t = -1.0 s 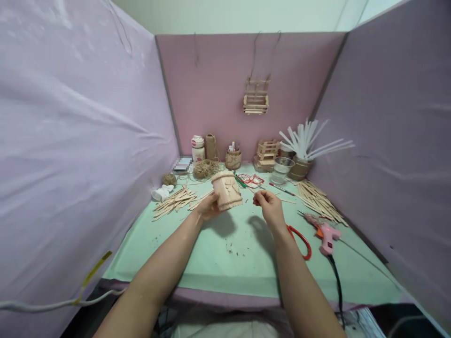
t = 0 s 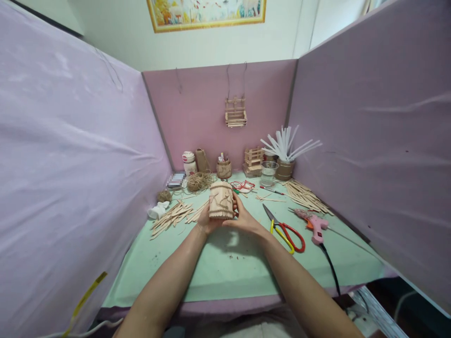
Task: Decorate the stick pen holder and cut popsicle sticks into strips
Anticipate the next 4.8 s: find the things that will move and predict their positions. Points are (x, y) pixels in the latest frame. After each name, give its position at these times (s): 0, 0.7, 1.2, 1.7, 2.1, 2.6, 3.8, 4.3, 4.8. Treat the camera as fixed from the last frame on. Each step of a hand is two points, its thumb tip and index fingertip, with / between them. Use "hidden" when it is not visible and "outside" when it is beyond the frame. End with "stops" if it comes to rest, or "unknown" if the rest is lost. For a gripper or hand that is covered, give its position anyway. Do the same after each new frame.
twine-trimmed stick pen holder: (221, 201) (233, 196) (227, 200) (224, 198) (226, 199) (220, 195) (226, 191) stops
left hand: (215, 195)/(231, 196) (217, 195)/(223, 191) (227, 209)/(232, 195) (231, 206)/(220, 192) (229, 208)/(225, 193) (228, 207)/(217, 191) (224, 211)/(215, 193) (204, 214)/(204, 212) (205, 207)/(206, 207)
right hand: (221, 225)/(229, 189) (232, 205)/(236, 193) (231, 210)/(231, 193) (243, 198)/(248, 193) (249, 195)/(248, 193) (258, 191)/(257, 192) (217, 195)/(228, 179) (266, 206)/(269, 199) (283, 237)/(287, 236)

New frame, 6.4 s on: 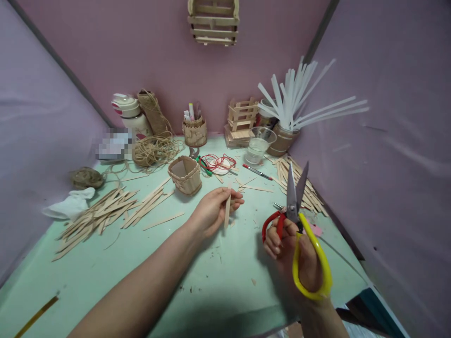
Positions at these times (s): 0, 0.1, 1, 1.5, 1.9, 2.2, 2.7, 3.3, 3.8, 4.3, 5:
red and yellow handled scissors: (295, 225) (289, 223) (371, 251) (265, 233) (251, 239) (246, 238) (243, 246) (243, 250) (243, 253) (243, 255) (244, 257)
wooden popsicle stick: (228, 212) (242, 202) (224, 211) (205, 227) (205, 224) (206, 224) (215, 238) (219, 245) (218, 246) (219, 249) (220, 251)
left hand: (232, 189)/(236, 194) (246, 183)/(250, 186) (235, 192)/(236, 193) (211, 206)/(212, 208) (210, 206)/(211, 205) (212, 207)/(213, 206) (218, 216)/(215, 215) (223, 221)/(219, 222) (223, 220)/(218, 223) (224, 222)/(219, 225) (225, 223)/(220, 226)
right hand: (298, 230)/(282, 232) (290, 224)/(279, 231) (347, 255)/(318, 267) (253, 234)/(250, 250) (241, 240)/(236, 252) (235, 243)/(234, 255) (227, 270)/(240, 263) (228, 270)/(242, 266) (224, 268)/(238, 270) (223, 259)/(236, 273) (229, 257)/(241, 270)

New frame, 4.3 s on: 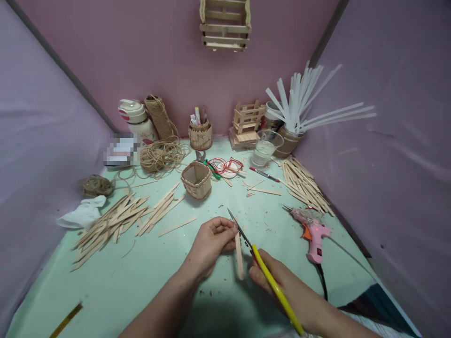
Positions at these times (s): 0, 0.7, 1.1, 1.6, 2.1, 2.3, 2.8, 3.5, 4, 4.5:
red and yellow handled scissors: (257, 256) (257, 256) (258, 257) (258, 255) (262, 256) (276, 250) (270, 234) (288, 223) (282, 231) (272, 262)
wooden popsicle stick: (239, 253) (239, 255) (240, 255) (240, 254) (240, 255) (238, 252) (242, 240) (252, 248) (247, 257) (247, 248)
left hand: (242, 227)/(235, 229) (241, 228)/(235, 230) (241, 229)/(236, 230) (240, 230)/(235, 231) (242, 230)/(236, 231) (243, 229)/(235, 229) (242, 227)/(234, 219) (257, 252)/(253, 242) (254, 241)/(249, 244) (249, 231)/(245, 234)
right hand: (245, 264)/(257, 276) (248, 261)/(260, 272) (247, 263)/(258, 274) (246, 262)/(255, 276) (247, 260)/(263, 278) (260, 249)/(271, 270) (250, 246)/(258, 251) (263, 227)/(274, 232) (268, 235)/(269, 249) (265, 286)/(275, 279)

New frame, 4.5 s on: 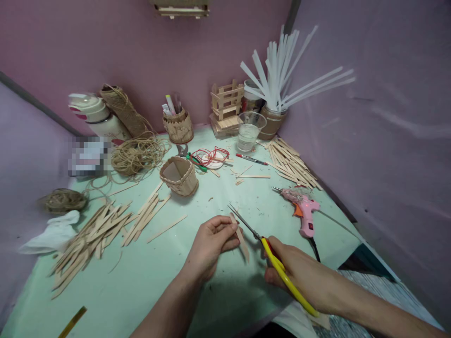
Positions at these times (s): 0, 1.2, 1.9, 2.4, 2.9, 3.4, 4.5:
red and yellow handled scissors: (266, 247) (265, 252) (265, 254) (263, 252) (281, 221) (281, 186) (276, 195)
wooden popsicle stick: (240, 238) (244, 249) (244, 255) (244, 252) (234, 243) (229, 232) hidden
left hand: (240, 222)/(236, 225) (246, 230)/(243, 234) (246, 231)/(243, 236) (246, 229)/(241, 235) (239, 230)/(235, 229) (231, 228)/(229, 217) (133, 219)/(136, 213)
right hand: (262, 272)/(271, 263) (261, 286)/(271, 272) (254, 264)/(269, 274) (251, 264)/(265, 272) (273, 221)/(280, 247) (278, 175)/(269, 195) (265, 189)/(267, 210)

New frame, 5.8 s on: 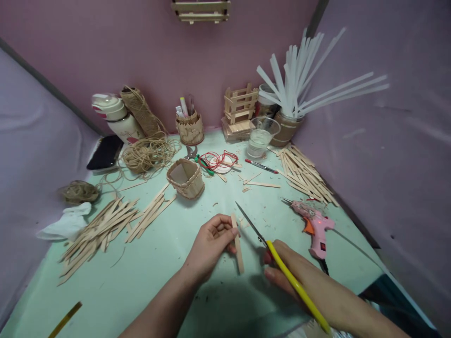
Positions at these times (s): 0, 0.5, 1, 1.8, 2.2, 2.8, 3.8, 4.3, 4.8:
red and yellow handled scissors: (272, 250) (265, 258) (264, 259) (268, 267) (268, 268) (271, 271) (265, 267) (284, 253) (299, 235)
wooden popsicle stick: (237, 245) (240, 250) (241, 254) (244, 264) (244, 269) (247, 272) (245, 270) (246, 248) (253, 265)
left hand: (240, 227)/(237, 227) (241, 227)/(237, 233) (243, 231)/(241, 237) (246, 234)/(244, 242) (246, 237)/(245, 245) (251, 240)/(247, 248) (250, 239)/(245, 247) (245, 234)/(235, 233) (254, 255)/(242, 248)
right hand: (262, 265)/(269, 270) (257, 280)/(268, 275) (257, 284)/(266, 277) (257, 289)/(264, 291) (254, 274)/(269, 295) (253, 282)/(266, 300) (250, 273)/(268, 295) (257, 267)/(268, 268) (271, 240)/(285, 247)

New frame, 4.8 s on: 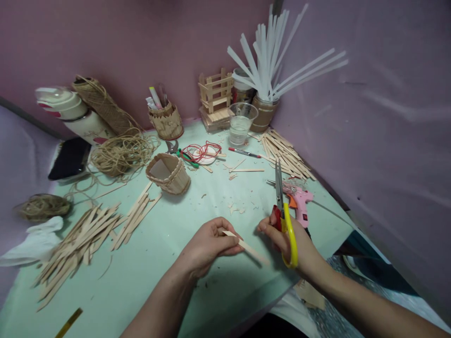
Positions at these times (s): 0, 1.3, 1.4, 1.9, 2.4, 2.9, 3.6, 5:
red and yellow handled scissors: (283, 211) (265, 245) (264, 246) (262, 249) (262, 249) (263, 250) (264, 249) (272, 238)
wooden popsicle stick: (245, 246) (236, 236) (235, 237) (238, 240) (239, 243) (240, 247) stops
left hand: (245, 236)/(233, 233) (240, 224)/(236, 223) (237, 221)/(235, 224) (240, 223)/(236, 228) (242, 225)/(236, 228) (243, 224)/(237, 228) stops
right hand: (258, 220)/(272, 224) (257, 268)/(268, 264) (256, 271)/(267, 265) (255, 276)/(264, 265) (257, 276)/(266, 269) (256, 274)/(265, 271) (254, 260)/(267, 269) (258, 239)/(278, 258)

